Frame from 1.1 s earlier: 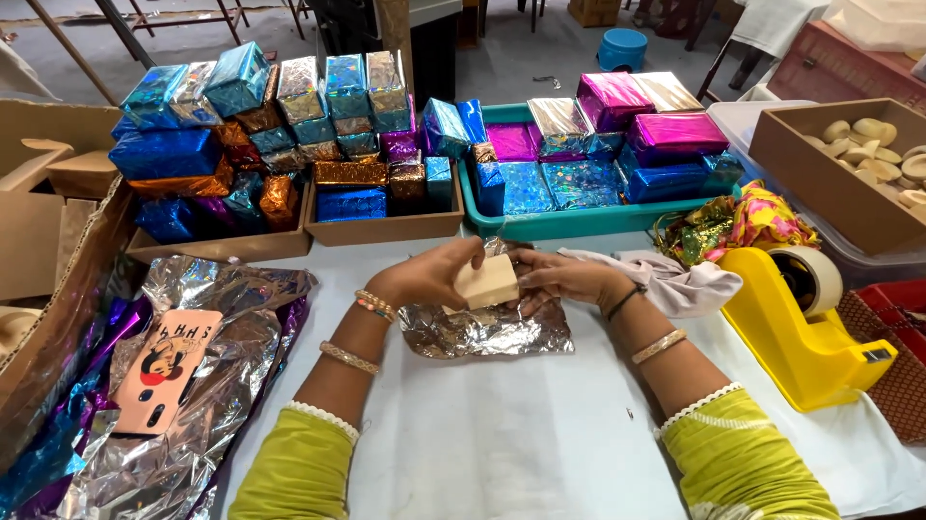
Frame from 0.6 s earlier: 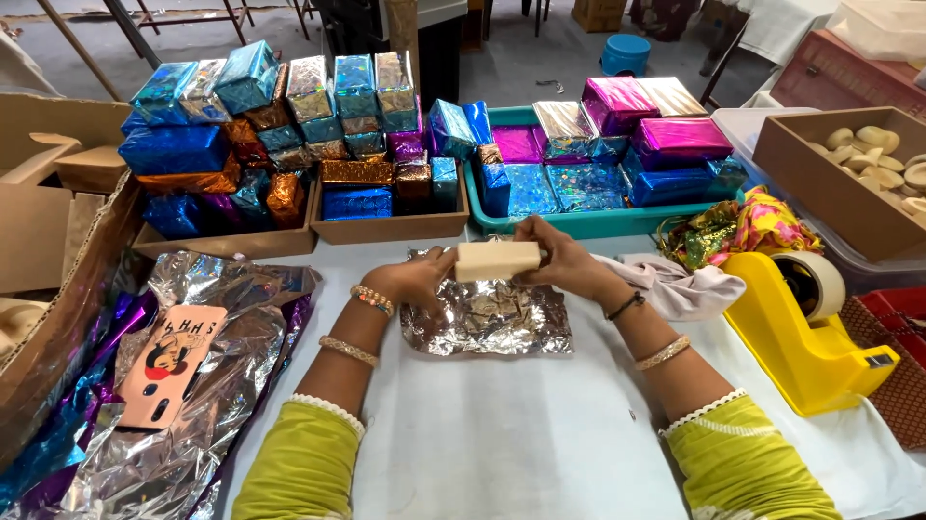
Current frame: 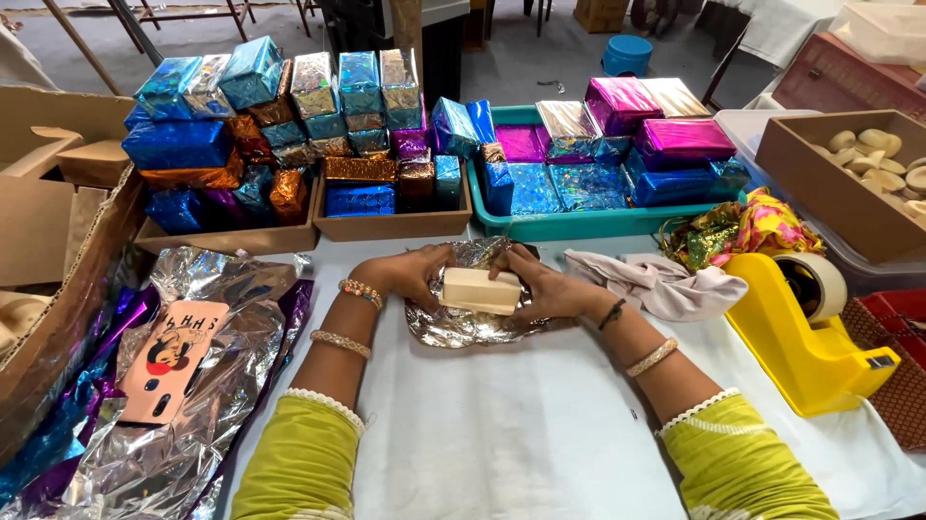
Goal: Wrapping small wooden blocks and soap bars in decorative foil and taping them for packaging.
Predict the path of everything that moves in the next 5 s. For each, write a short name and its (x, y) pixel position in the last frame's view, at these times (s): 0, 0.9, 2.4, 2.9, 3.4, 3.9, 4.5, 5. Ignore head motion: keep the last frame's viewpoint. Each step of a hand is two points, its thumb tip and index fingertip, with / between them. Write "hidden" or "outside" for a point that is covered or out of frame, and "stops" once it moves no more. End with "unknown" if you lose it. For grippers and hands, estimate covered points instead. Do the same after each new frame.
pale wooden block: (480, 290) (478, 295) (464, 290) (461, 294) (466, 301) stops
left hand: (438, 317)/(454, 266) (431, 283)/(445, 261) (433, 257)/(431, 246) (413, 301)/(418, 288) (419, 289)/(404, 255) (417, 268)/(416, 258) (419, 285)/(425, 276) (422, 288)/(425, 282)
right hand: (511, 323)/(493, 279) (520, 247)/(522, 238) (477, 315)/(473, 265) (474, 316)/(473, 269) (479, 325)/(468, 277) (503, 261)/(516, 240) (500, 267)/(515, 233) (504, 264)/(504, 238)

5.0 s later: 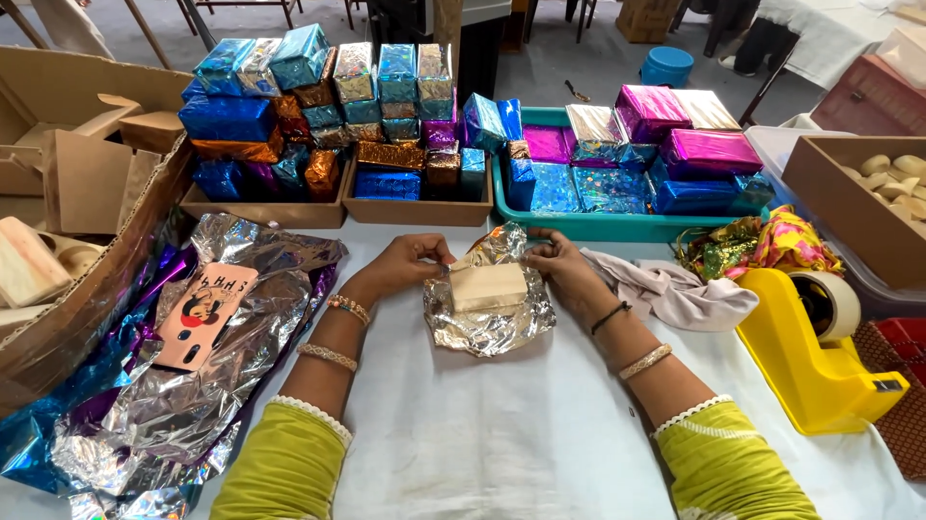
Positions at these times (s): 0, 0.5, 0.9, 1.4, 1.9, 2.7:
left hand: (444, 272)/(447, 266) (447, 297)/(456, 277) (446, 306)/(459, 291) (454, 305)/(457, 287) (457, 303)/(456, 298) (481, 310)/(479, 281)
right hand: (526, 257)/(528, 231) (543, 273)/(538, 266) (550, 282)/(540, 282) (510, 308)/(503, 294) (514, 308)/(512, 301) (545, 254)/(553, 253)

